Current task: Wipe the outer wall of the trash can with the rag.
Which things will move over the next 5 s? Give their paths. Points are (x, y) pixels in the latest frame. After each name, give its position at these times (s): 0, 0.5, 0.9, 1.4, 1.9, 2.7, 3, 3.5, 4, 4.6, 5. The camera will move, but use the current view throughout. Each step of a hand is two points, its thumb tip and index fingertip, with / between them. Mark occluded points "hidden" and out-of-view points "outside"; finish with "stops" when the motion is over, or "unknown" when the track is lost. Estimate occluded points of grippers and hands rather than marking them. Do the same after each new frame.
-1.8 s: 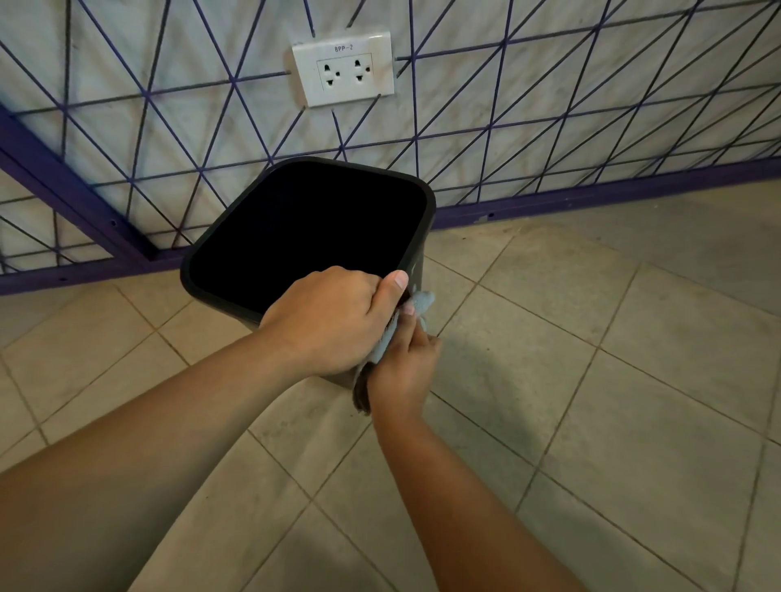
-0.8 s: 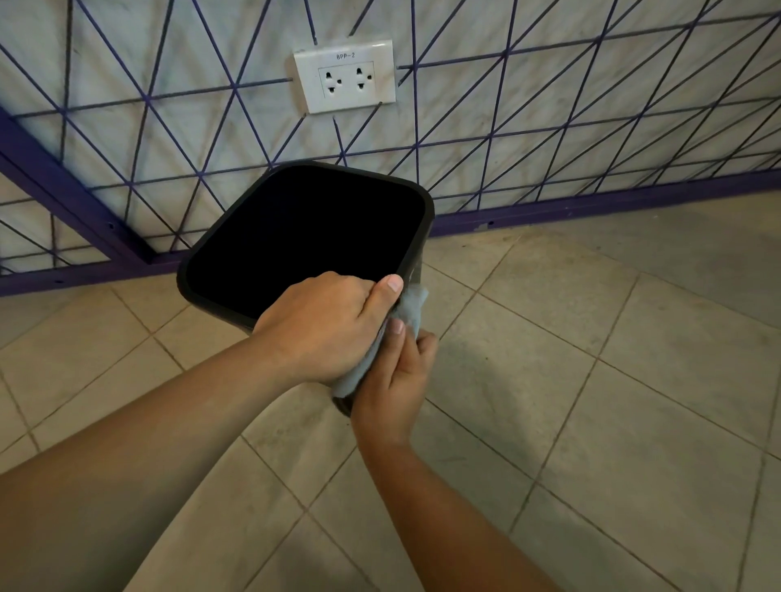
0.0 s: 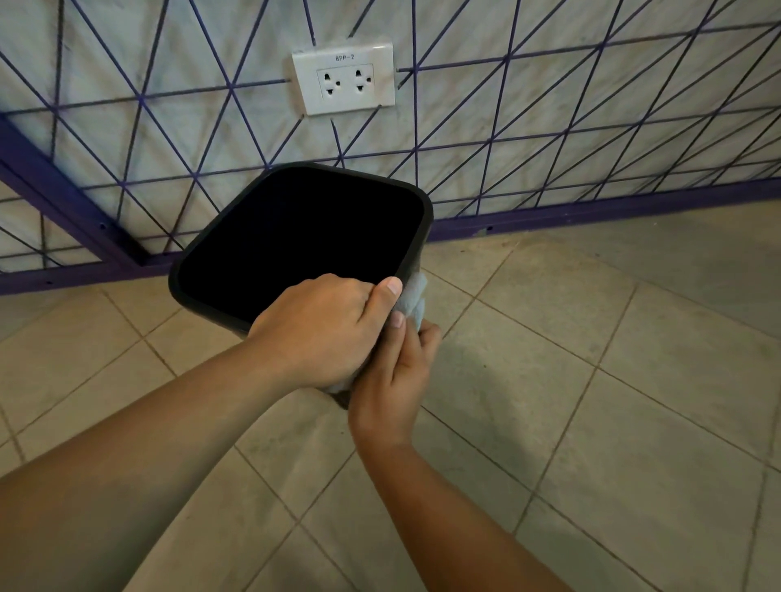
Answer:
light grey rag: (400, 317) (389, 337) (386, 337) (381, 355) (402, 318) (386, 417) (429, 363) (414, 306) (409, 282) (402, 273) (405, 280)
left hand: (398, 271)/(373, 333) (400, 266)/(370, 330) (400, 265)/(370, 330) (403, 267)/(372, 331) (401, 269)/(369, 331) (399, 270)/(356, 331) (407, 309)/(391, 305) (384, 320)/(386, 318) (386, 313)/(370, 336) (374, 321)/(351, 342) (372, 321)/(348, 338)
right hand: (397, 321)/(366, 330) (404, 328)/(374, 336) (396, 332)/(369, 340) (399, 339)/(371, 346) (395, 321)/(366, 326) (397, 370)/(394, 392) (438, 344)/(425, 317) (426, 291)/(436, 282) (412, 272)/(431, 241) (403, 278)/(418, 244) (412, 281)/(424, 245)

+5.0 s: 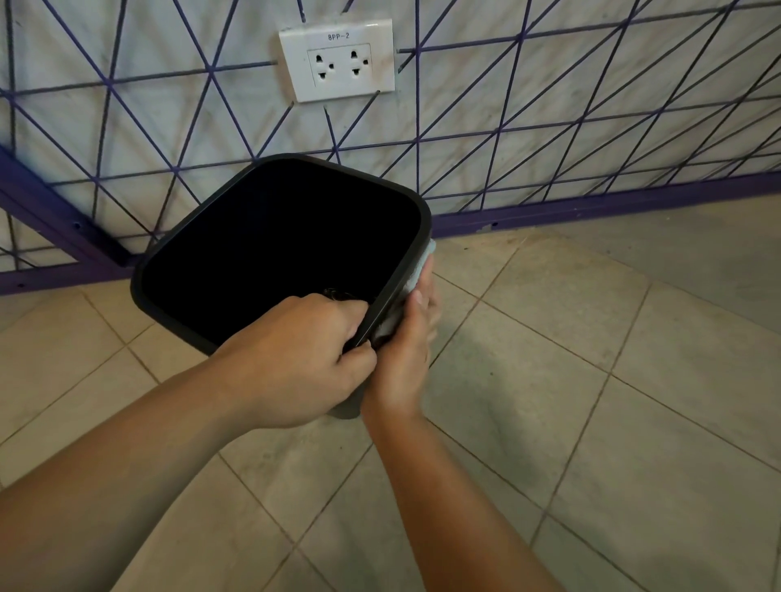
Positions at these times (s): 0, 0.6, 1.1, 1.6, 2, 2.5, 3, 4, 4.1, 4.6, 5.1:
black plastic trash can: (295, 273) (296, 279) (298, 268) (298, 264) (300, 264) (300, 261) (302, 260) (304, 259) (304, 259) (317, 265) (320, 273)
light grey rag: (409, 288) (429, 271) (409, 279) (410, 271) (411, 278) (414, 268) (414, 262) (416, 267) (414, 280) (471, 350) (439, 365)
left hand: (373, 339)/(347, 361) (393, 318)/(355, 355) (384, 328)/(340, 356) (386, 322)/(343, 344) (381, 320)/(342, 341) (383, 317)/(339, 337) (383, 319)/(343, 339) (376, 327)/(339, 337) (377, 326)/(339, 337) (369, 338)/(380, 319) (410, 301)/(375, 316)
right hand: (416, 292)/(429, 249) (424, 265)/(447, 224) (415, 263)/(415, 227) (411, 269)/(416, 234) (414, 273)/(427, 240) (421, 262)/(431, 227) (413, 264)/(429, 217) (428, 253)/(432, 222) (425, 264)/(411, 247) (497, 337)/(476, 320) (475, 334)/(463, 316)

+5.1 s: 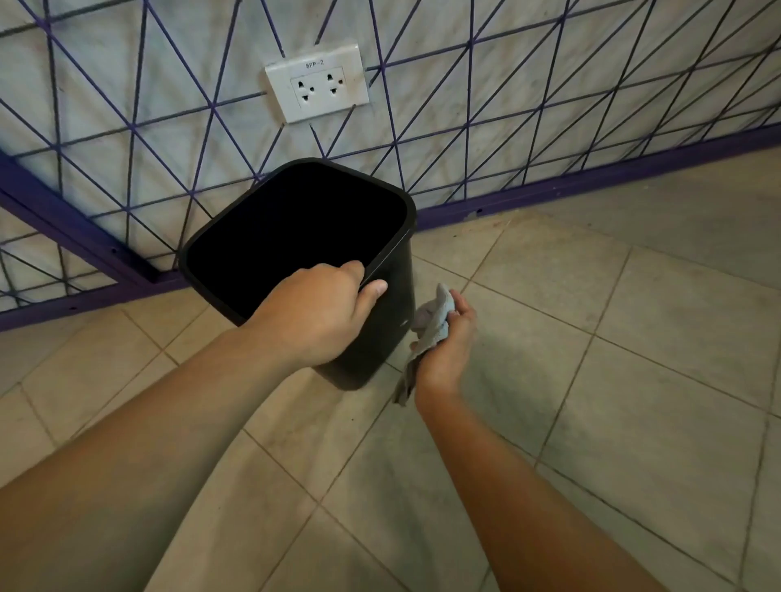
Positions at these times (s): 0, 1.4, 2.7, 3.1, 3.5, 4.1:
black plastic trash can: (311, 259) (335, 260) (336, 251) stops
light grey rag: (427, 334) (429, 314) (425, 306) (417, 303) (425, 307) (433, 241)
left hand: (386, 275)/(361, 291) (420, 283)/(378, 317) (414, 263)/(385, 309) (415, 264)/(387, 308) (414, 260)/(388, 306) (413, 249)/(408, 291)
right hand: (454, 304)/(445, 290) (439, 308)/(450, 299) (437, 304)/(445, 289) (424, 296)/(441, 282) (433, 292)/(439, 283) (430, 252)/(440, 212)

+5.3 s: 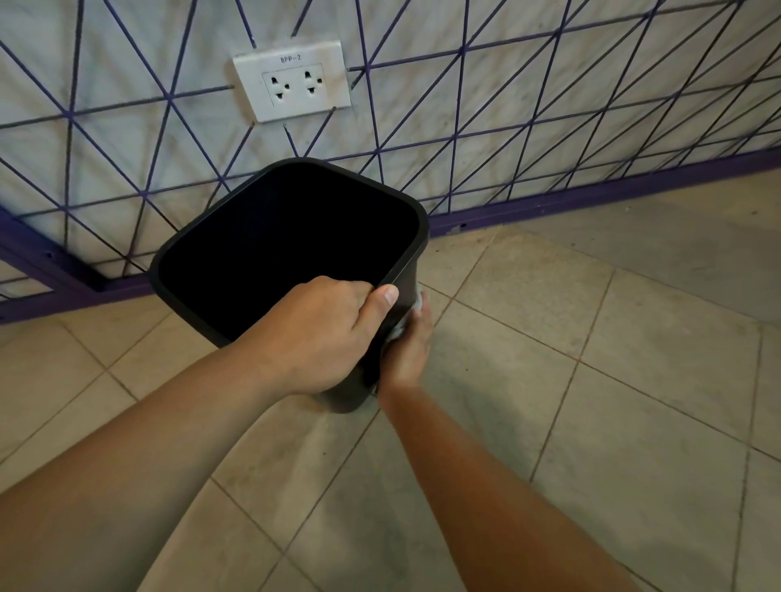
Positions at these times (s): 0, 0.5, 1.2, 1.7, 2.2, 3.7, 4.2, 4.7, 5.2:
black plastic trash can: (301, 269) (300, 268) (298, 264) (295, 267) (299, 245) (327, 247) (338, 245) (339, 245) (307, 257)
light grey rag: (404, 320) (403, 319) (400, 324) (361, 419) (433, 316) (355, 349) (373, 344) (375, 347) (473, 359)
left hand: (394, 278)/(373, 325) (392, 278)/(365, 330) (392, 274)/(362, 322) (388, 271)/(356, 319) (391, 181)/(378, 214) (271, 230)/(253, 245) (299, 227)/(252, 244) (307, 236)/(253, 252) (286, 296)/(254, 302)
right hand: (415, 307)/(413, 287) (415, 306)/(414, 282) (411, 313)/(407, 295) (378, 393)/(381, 371) (437, 294)/(443, 270) (358, 389)/(319, 370) (384, 385)/(334, 370) (377, 394)/(333, 375) (500, 418)/(413, 344)

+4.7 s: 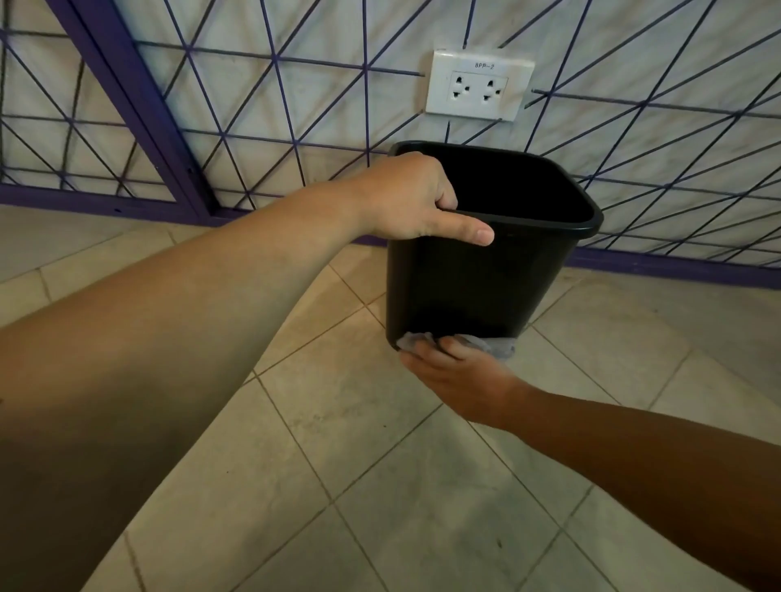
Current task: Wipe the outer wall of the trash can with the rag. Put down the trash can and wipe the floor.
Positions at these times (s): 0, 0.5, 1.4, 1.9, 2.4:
black plastic trash can: (481, 247) (444, 247) (439, 232) stops
light grey rag: (458, 345) (558, 387) (630, 314) (612, 317) (592, 303)
left hand: (489, 234)/(421, 230) (448, 279)/(398, 273) (641, 278)/(644, 290) (625, 267)/(621, 289) (575, 261)/(562, 265)
right hand: (447, 389)/(411, 358) (560, 449)/(512, 356) (588, 330)/(621, 245) (643, 323)/(656, 291) (607, 276)/(600, 279)

